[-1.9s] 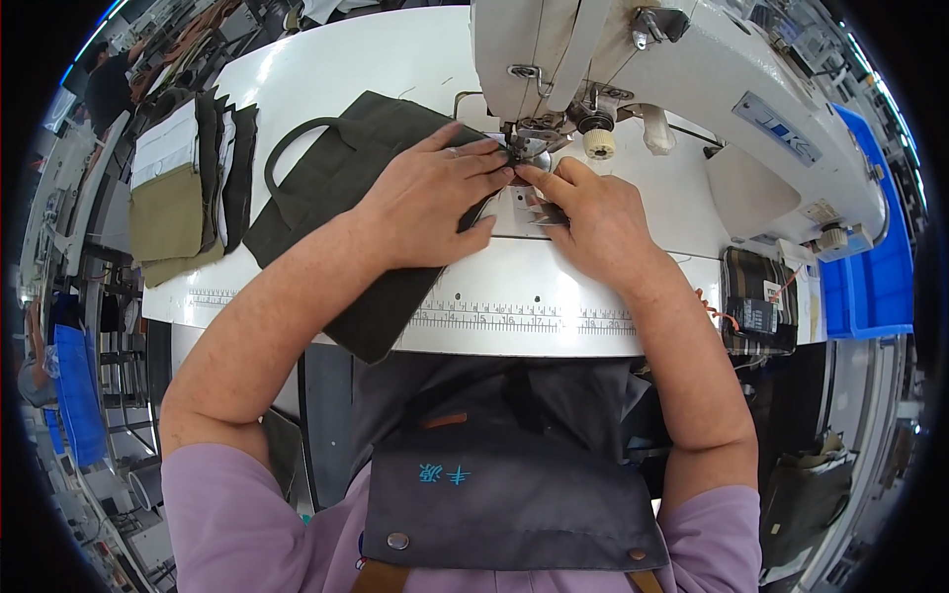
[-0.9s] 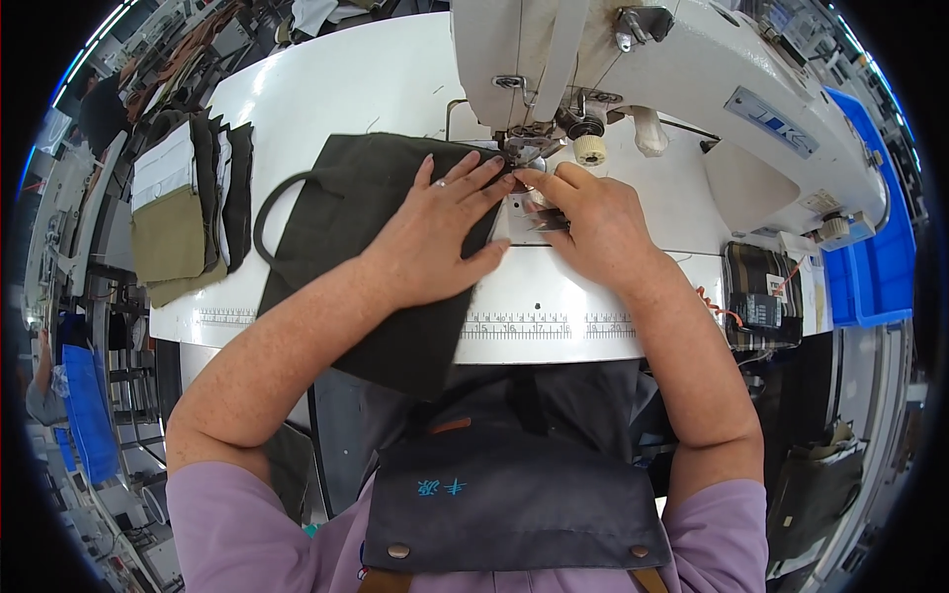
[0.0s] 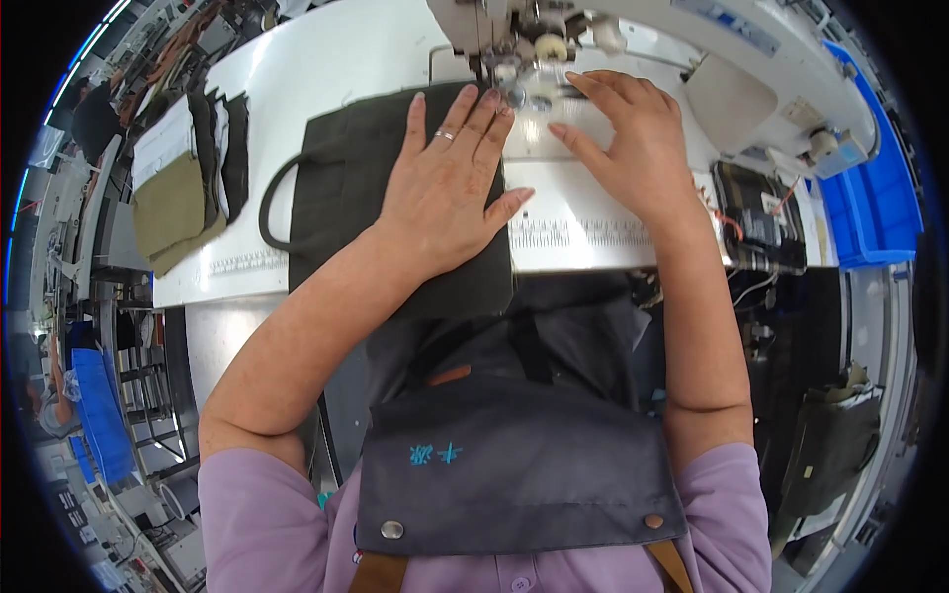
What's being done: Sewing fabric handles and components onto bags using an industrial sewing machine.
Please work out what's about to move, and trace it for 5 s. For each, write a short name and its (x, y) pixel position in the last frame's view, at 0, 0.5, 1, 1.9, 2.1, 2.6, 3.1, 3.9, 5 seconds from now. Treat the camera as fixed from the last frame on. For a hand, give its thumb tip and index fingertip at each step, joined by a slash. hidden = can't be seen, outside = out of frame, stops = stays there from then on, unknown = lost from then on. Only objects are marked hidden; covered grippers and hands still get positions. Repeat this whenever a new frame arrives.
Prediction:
dark green bag panel with handle and olive-white lining: (397, 205) (405, 205) (407, 204) (406, 199) (401, 198) (397, 194) (396, 149) (390, 85) (392, 64)
black thread snips with orange cord: (578, 92) (598, 89) stops
left hand: (519, 199)/(502, 117) (467, 303)/(486, 271) (478, 317)/(494, 291) (385, 273)/(406, 237) (379, 294)/(426, 263) (484, 259)/(506, 197) (484, 198)/(503, 148) (471, 128)/(470, 106) (467, 124)/(484, 108)
right hand: (567, 125)/(579, 89) (504, 309)/(494, 291) (497, 305)/(499, 321) (521, 298)/(516, 290) (518, 300)/(518, 297) (524, 309)/(519, 297) (526, 241)/(523, 228) (509, 148)/(509, 138) (517, 129)/(512, 109)

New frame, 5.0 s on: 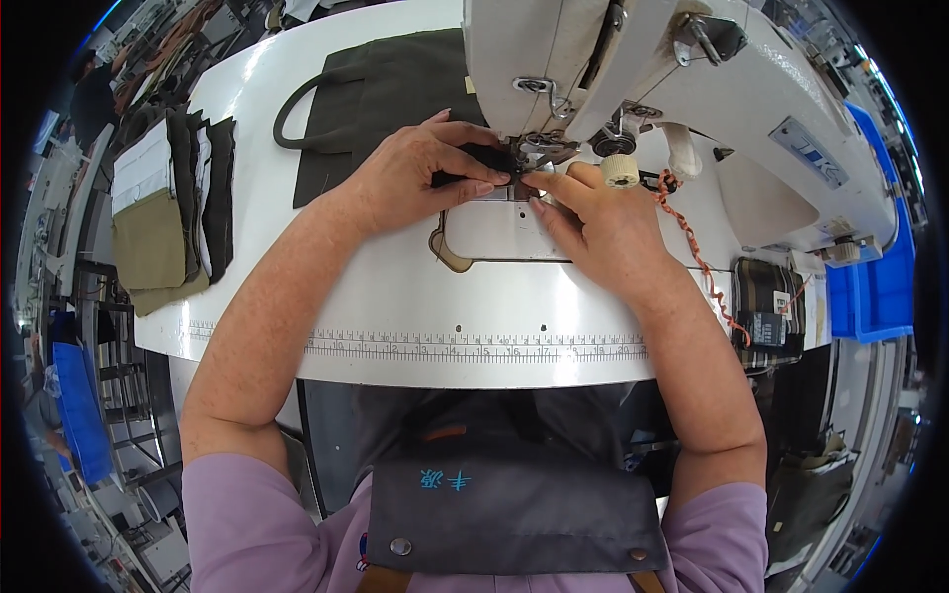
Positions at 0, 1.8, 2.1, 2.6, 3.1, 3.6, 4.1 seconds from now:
dark green bag panel with handle and olive-white lining: (403, 111) (365, 248) (377, 271) (388, 281) (392, 271) (397, 270) (397, 210)
left hand: (482, 193)/(503, 176) (460, 218)/(486, 184) (491, 221)/(506, 186) (503, 212)/(501, 169) (506, 248)/(497, 178) (498, 353)/(511, 302) (494, 256)/(507, 223)
right hand: (538, 208)/(534, 182) (539, 203)/(529, 188) (536, 203)/(525, 186) (538, 201)/(527, 183) (544, 198)/(535, 184) (542, 219)/(526, 211) (545, 212)/(528, 195)

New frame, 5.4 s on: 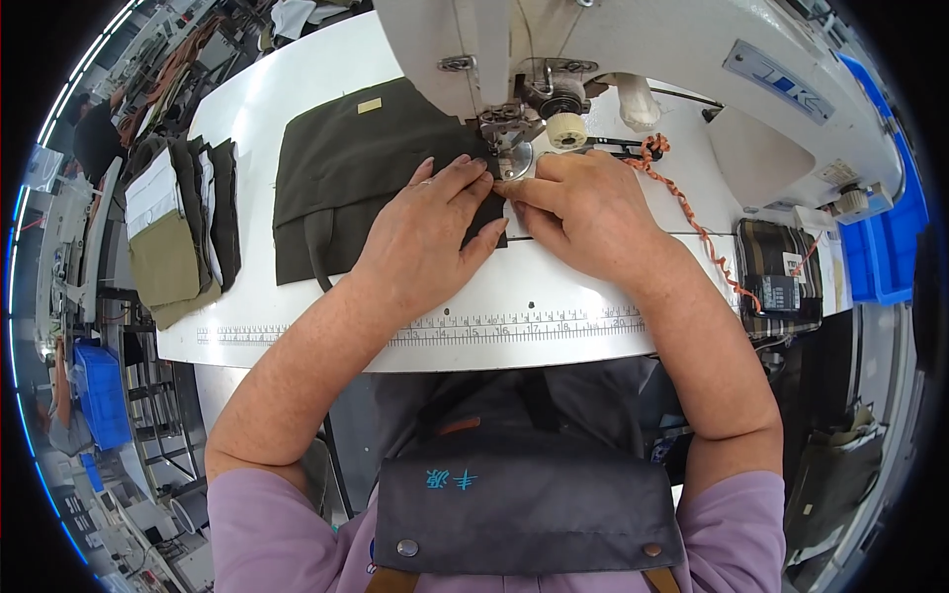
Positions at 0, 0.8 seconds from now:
dark green bag panel with handle and olive-white lining: (385, 181) (378, 149)
left hand: (491, 221)/(484, 178) (487, 182)/(483, 151)
right hand: (528, 207)/(516, 193) (524, 192)/(519, 171)

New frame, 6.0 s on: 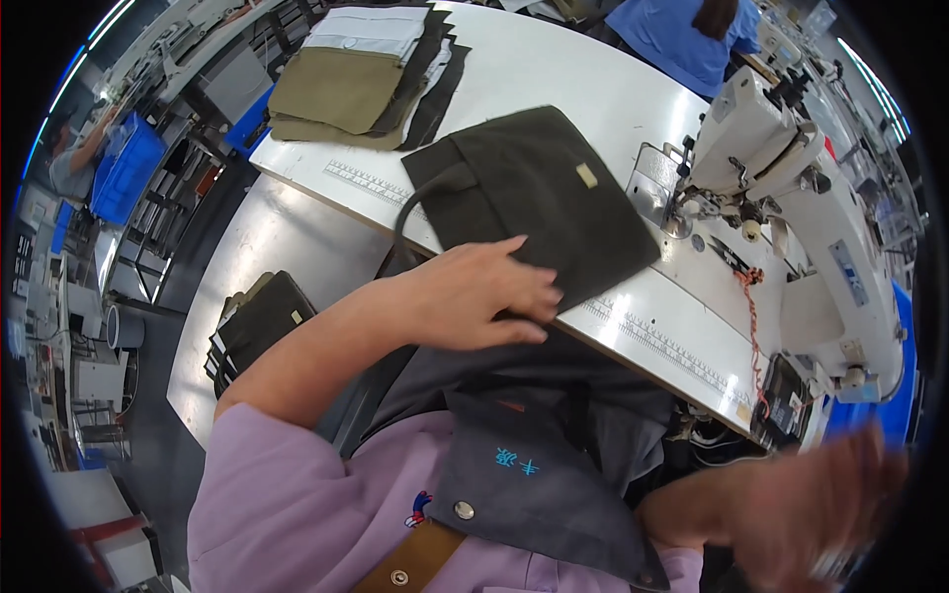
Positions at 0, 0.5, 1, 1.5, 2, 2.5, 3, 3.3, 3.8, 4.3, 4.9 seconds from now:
dark green bag panel with handle and olive-white lining: (531, 208) (513, 270) (483, 265) (267, 242) (279, 324) (288, 350) stops
dark green bag panel with handle and olive-white lining: (348, 68) (348, 68) (348, 68) (348, 68) (348, 68) (348, 68) (348, 68) (336, 70) (329, 52) (291, 32) (511, 234)
left hand: (535, 329)/(549, 301) (354, 250)/(367, 259) (350, 275)/(363, 267) (216, 306)/(214, 290) (227, 368)/(229, 362) (322, 136)/(318, 126) (433, 46)/(395, 22) (420, 48)/(407, 34) (336, 16)/(337, 24) outside (448, 130)/(448, 100)

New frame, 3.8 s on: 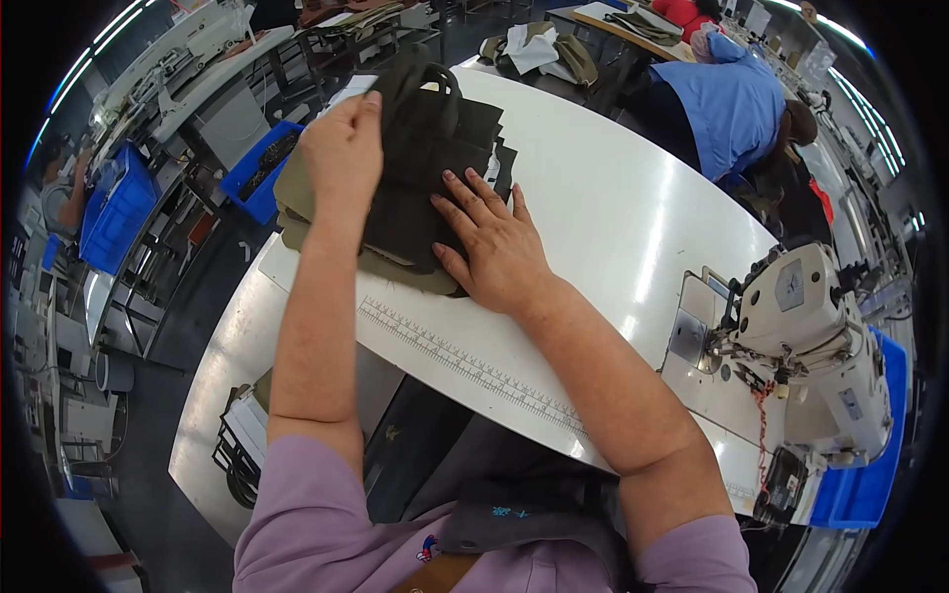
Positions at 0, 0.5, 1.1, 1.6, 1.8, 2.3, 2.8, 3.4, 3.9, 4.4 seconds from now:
dark green bag panel with handle and olive-white lining: (356, 141) (325, 144) (555, 367) (583, 388) (576, 390) (578, 389) (578, 392) (587, 412) (596, 418) (584, 415)
black thread snips with orange cord: (746, 377) (746, 377) (746, 377) (746, 377) (741, 370) (697, 393) (683, 398) (749, 385) stops
left hand: (367, 94)/(365, 101) (123, 59)/(190, 17) (501, 262)/(502, 225) (656, 383)/(653, 360) (653, 377)/(647, 358) (650, 386)/(641, 371) (647, 391)/(641, 378) (640, 463)/(634, 465) (643, 473)/(629, 471) (633, 488)/(618, 476)
right hand: (439, 246)/(439, 195) (446, 261)/(451, 211) (693, 450)/(709, 412) (733, 380)/(746, 356) (732, 377)/(739, 363) (698, 391)/(700, 377) (676, 397)/(676, 385) (675, 471)/(680, 447) (668, 473)/(658, 472) (643, 483)/(653, 474)

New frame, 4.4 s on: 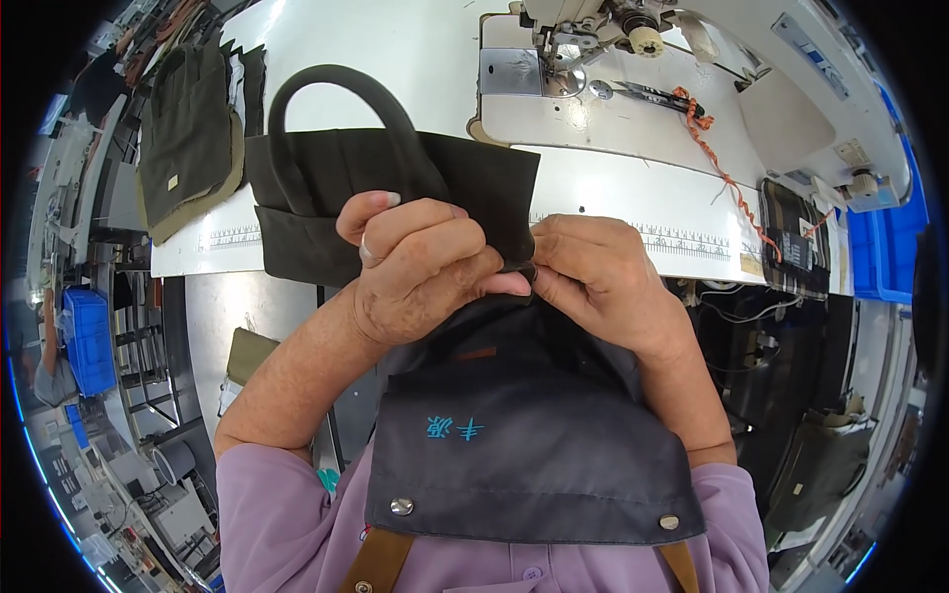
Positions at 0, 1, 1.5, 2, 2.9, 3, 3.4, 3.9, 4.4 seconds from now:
dark green bag panel with handle and olive-white lining: (393, 215) (453, 254) (473, 318) (514, 357) (519, 369) (519, 367) (521, 362) (515, 353) (502, 337)
left hand: (518, 281)/(478, 271) (496, 293)/(442, 259) (498, 342)/(464, 294) (513, 386)/(466, 377) (509, 396)/(459, 374) (508, 394)/(458, 373) (487, 377)/(452, 375) (471, 366)/(442, 362) (461, 367)/(430, 352)
right hand: (529, 270)/(529, 251) (558, 255)/(557, 242) (555, 305)/(551, 300) (589, 362)/(592, 365) (587, 363)/(585, 375) (587, 361)/(587, 374) (594, 371)/(594, 376) (594, 375)/(589, 377) (593, 369)/(586, 362)

